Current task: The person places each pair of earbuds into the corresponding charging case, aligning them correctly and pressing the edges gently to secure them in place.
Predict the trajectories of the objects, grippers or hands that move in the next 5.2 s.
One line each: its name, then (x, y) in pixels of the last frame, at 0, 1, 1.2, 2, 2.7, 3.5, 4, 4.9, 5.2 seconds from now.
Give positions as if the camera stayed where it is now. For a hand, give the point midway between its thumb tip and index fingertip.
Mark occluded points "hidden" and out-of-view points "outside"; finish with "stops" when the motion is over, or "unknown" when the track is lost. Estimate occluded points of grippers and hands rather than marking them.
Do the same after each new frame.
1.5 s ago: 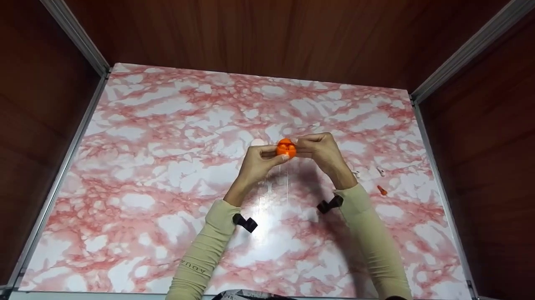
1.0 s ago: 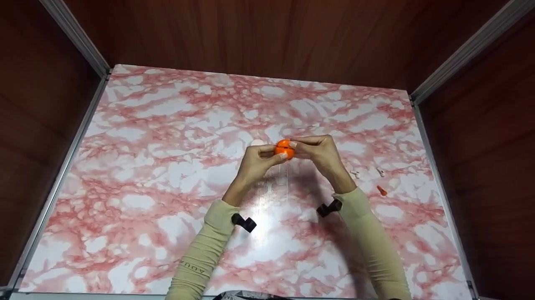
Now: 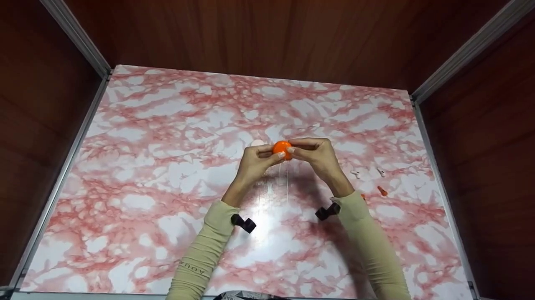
round orange charging case: (283, 150) (258, 144) (251, 142) (235, 143) (228, 144) (224, 145) stops
left hand: (288, 147) (258, 138) (251, 138) (234, 138) (226, 139) (223, 139) (222, 140) (231, 131) (241, 135)
right hand: (292, 142) (269, 137) (261, 137) (244, 138) (237, 138) (232, 140) (231, 141) (260, 127) (267, 132)

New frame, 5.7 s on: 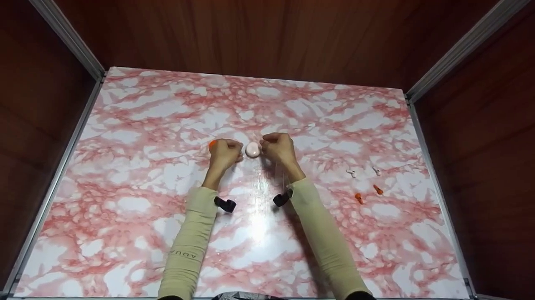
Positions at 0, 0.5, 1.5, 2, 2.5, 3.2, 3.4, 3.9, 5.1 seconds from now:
round pale pink charging case: (252, 150) (252, 150) (252, 143) (258, 144) (267, 151) (270, 156) (270, 156) (272, 156) (276, 155)
left hand: (246, 143) (251, 147) (252, 140) (261, 141) (270, 148) (273, 153) (273, 152) (274, 154) (277, 155)
right hand: (266, 137) (262, 142) (260, 138) (268, 138) (276, 145) (277, 149) (277, 149) (280, 148) (285, 144)

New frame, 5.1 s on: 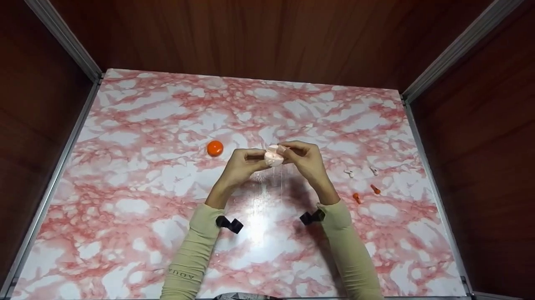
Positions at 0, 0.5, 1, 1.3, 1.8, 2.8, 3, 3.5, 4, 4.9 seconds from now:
right hand: (283, 144) (291, 142) (315, 140) (330, 143) (346, 149) (352, 169) (351, 173) (351, 179) (354, 182) (350, 176)

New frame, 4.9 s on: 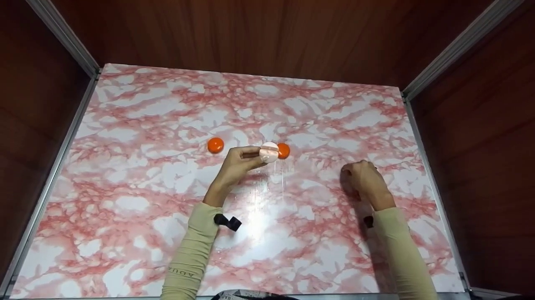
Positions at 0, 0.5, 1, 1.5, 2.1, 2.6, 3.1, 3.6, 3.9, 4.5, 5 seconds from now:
pale pink earbud: hidden (326, 164) (306, 160) (294, 153) (291, 151) (291, 149) (287, 147) (285, 148) stops
right hand: (351, 173) (331, 162) (310, 159) (296, 151) (292, 149) (292, 147) (291, 146) (289, 147) stops

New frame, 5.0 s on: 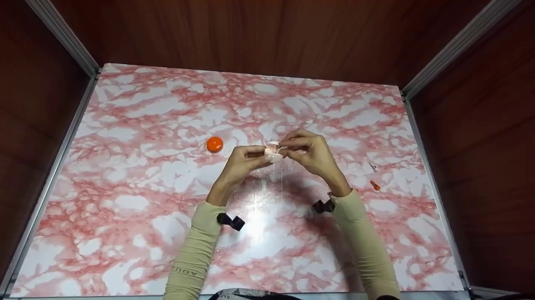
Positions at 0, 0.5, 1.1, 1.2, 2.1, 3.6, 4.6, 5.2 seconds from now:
right hand: (283, 146) (282, 146) (284, 149) (284, 149) (299, 138) (371, 146) (377, 166) (377, 169)

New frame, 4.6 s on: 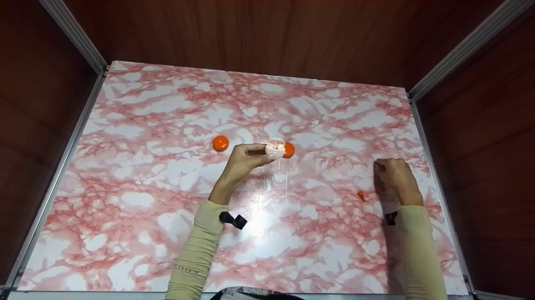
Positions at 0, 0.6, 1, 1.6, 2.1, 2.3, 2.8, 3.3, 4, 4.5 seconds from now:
pale pink earbud: hidden hidden hidden hidden (359, 158) (351, 156) (325, 152) (307, 148) (303, 144) (300, 142)
right hand: (382, 167) (383, 171) (386, 175) (381, 168) (363, 158) (355, 155) (328, 151) (310, 146) (306, 144) (306, 141)

